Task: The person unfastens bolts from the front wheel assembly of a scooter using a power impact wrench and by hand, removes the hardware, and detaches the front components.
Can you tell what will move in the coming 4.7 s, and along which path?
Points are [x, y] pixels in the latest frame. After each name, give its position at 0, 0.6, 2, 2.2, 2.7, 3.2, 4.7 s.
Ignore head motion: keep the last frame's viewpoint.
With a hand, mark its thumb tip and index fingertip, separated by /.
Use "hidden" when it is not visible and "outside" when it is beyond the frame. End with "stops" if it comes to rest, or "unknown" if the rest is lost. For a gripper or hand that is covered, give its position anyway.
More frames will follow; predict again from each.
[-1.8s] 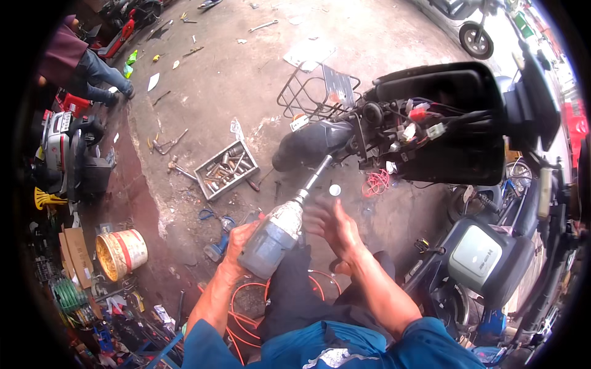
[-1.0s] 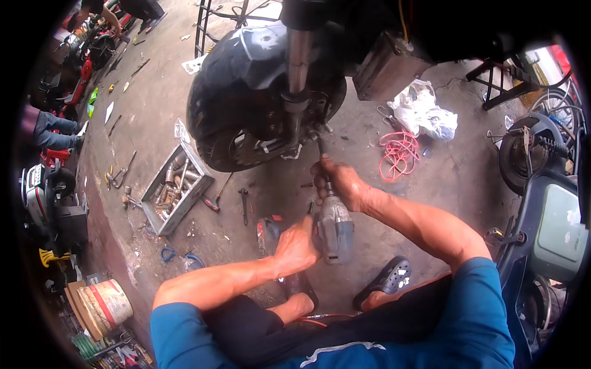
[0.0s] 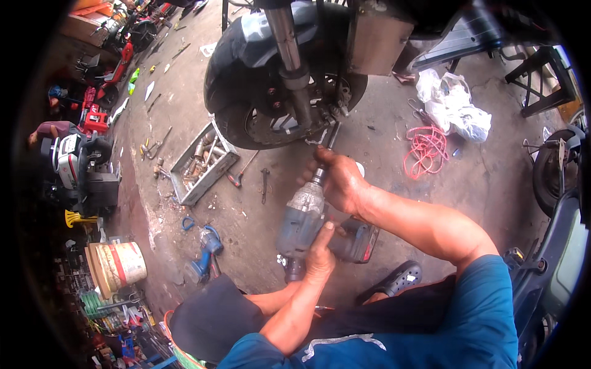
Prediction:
cordless impact wrench with long socket: [305, 220] [317, 224] [336, 221] [341, 216] [362, 204] stops
left hand: [333, 226]/[330, 218] [344, 233]/[332, 222] [349, 230]/[346, 219] [345, 222]/[343, 210] [357, 216]/[343, 192] [343, 213]/[340, 197] [345, 215]/[342, 204]
right hand: [319, 150]/[314, 155] [327, 148]/[320, 161] [328, 147]/[323, 162] [333, 143]/[322, 160] [342, 136]/[329, 155] [342, 132]/[330, 151] [343, 126]/[335, 149]

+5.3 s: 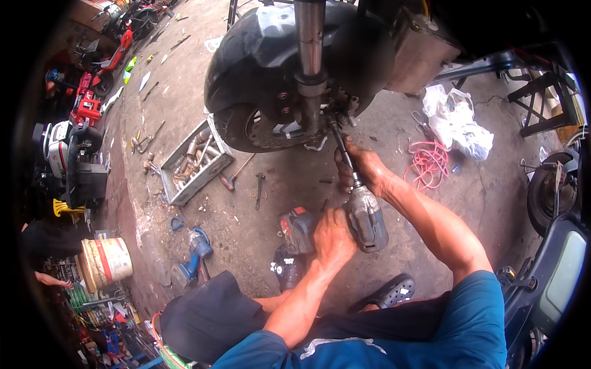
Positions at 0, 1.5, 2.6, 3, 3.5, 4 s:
cordless impact wrench with long socket: [365, 218] [363, 217] [360, 231] [357, 225] [350, 223] [344, 225]
left hand: [344, 225]/[343, 213] [349, 225]/[342, 214] [352, 235]/[344, 217] [350, 235]/[337, 210] [341, 237]/[331, 210] [337, 239]/[324, 211]
right hand: [350, 136]/[339, 159] [349, 135]/[339, 159] [344, 152]/[338, 173] [340, 147]/[332, 169] [338, 151]/[327, 168] [334, 151]/[323, 169]

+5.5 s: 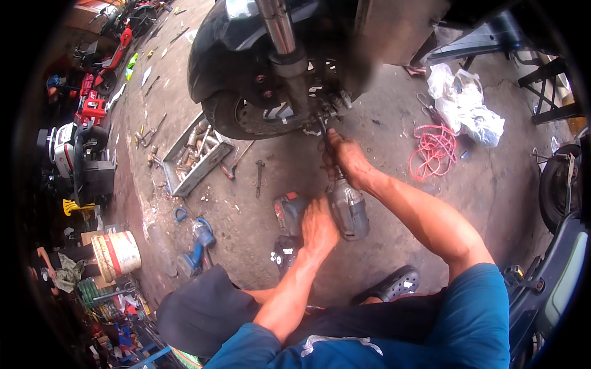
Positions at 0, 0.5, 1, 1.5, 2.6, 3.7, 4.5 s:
cordless impact wrench with long socket: [346, 208] [354, 209] [354, 208] [356, 210] [326, 231] [344, 221] [359, 212]
short silver bolt: hidden hidden hidden hidden [325, 121] hidden [329, 182]
left hand: [327, 216]/[324, 192] [330, 218]/[330, 210] [329, 217]/[330, 209] [332, 218]/[332, 208] [315, 232]/[307, 216] [329, 224]/[323, 206] [348, 214]/[338, 195]
right hand: [333, 128]/[323, 149] [337, 127]/[326, 148] [338, 126]/[327, 147] [328, 128]/[324, 144] [337, 113]/[326, 118] [336, 125]/[322, 135] [340, 116]/[330, 123]

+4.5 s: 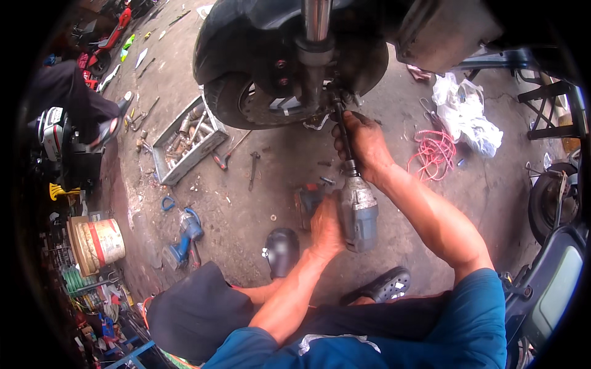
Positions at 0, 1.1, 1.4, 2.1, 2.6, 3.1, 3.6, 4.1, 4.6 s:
left hand: [345, 213]/[336, 193] [345, 215]/[342, 195] [344, 214]/[339, 204] [345, 217]/[342, 206] [348, 214]/[344, 199] stops
right hand: [348, 113]/[337, 120] [350, 109]/[335, 113] [349, 110]/[334, 114] [351, 107]/[334, 115] [340, 160]/[342, 166] [336, 168]/[339, 163] [338, 168]/[336, 168] [338, 167]/[336, 167] [338, 167]/[340, 164]

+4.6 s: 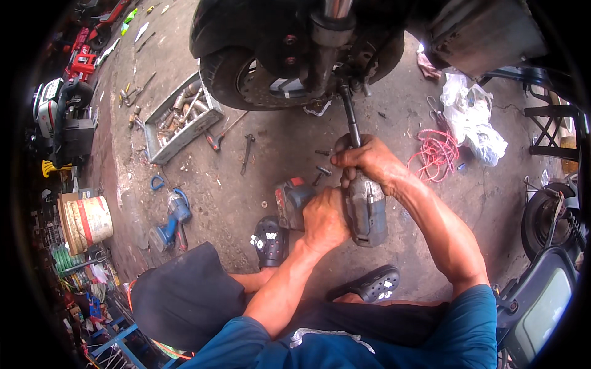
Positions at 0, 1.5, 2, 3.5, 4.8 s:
cordless impact wrench with long socket: [366, 208] [365, 207] [367, 206] [367, 205] [348, 214]
left hand: [351, 208]/[342, 196] [350, 206]/[342, 195] [352, 205]/[343, 195] [351, 207]/[345, 194] [336, 223]/[328, 194]
right hand: [337, 159]/[338, 156] [337, 157]/[337, 155] [335, 154]/[340, 155] [338, 150]/[344, 148] [344, 131]/[332, 154]

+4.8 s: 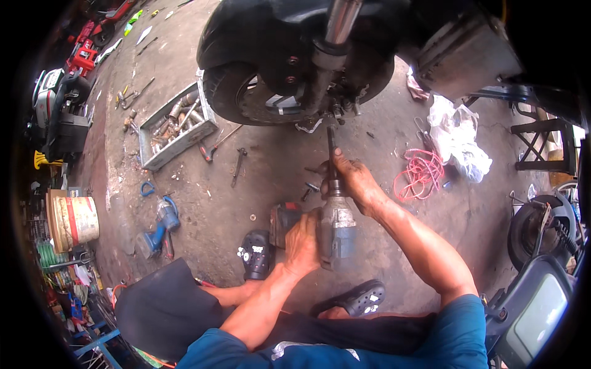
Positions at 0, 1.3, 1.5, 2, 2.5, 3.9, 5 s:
cordless impact wrench with long socket: [337, 229] [238, 221] [240, 221] [244, 221] [235, 186] stops
left hand: [325, 237]/[318, 209] [232, 229]/[225, 202] [232, 231]/[226, 204] [229, 235]/[223, 208] [170, 173]/[177, 159] [277, 220]/[289, 211] [277, 224]/[289, 213]
right hand: [335, 149]/[323, 171] [402, 142]/[400, 146] [408, 152]/[412, 152] [403, 152]/[408, 150] [359, 132]/[359, 130] [400, 151]/[398, 150] [337, 112]/[326, 117]

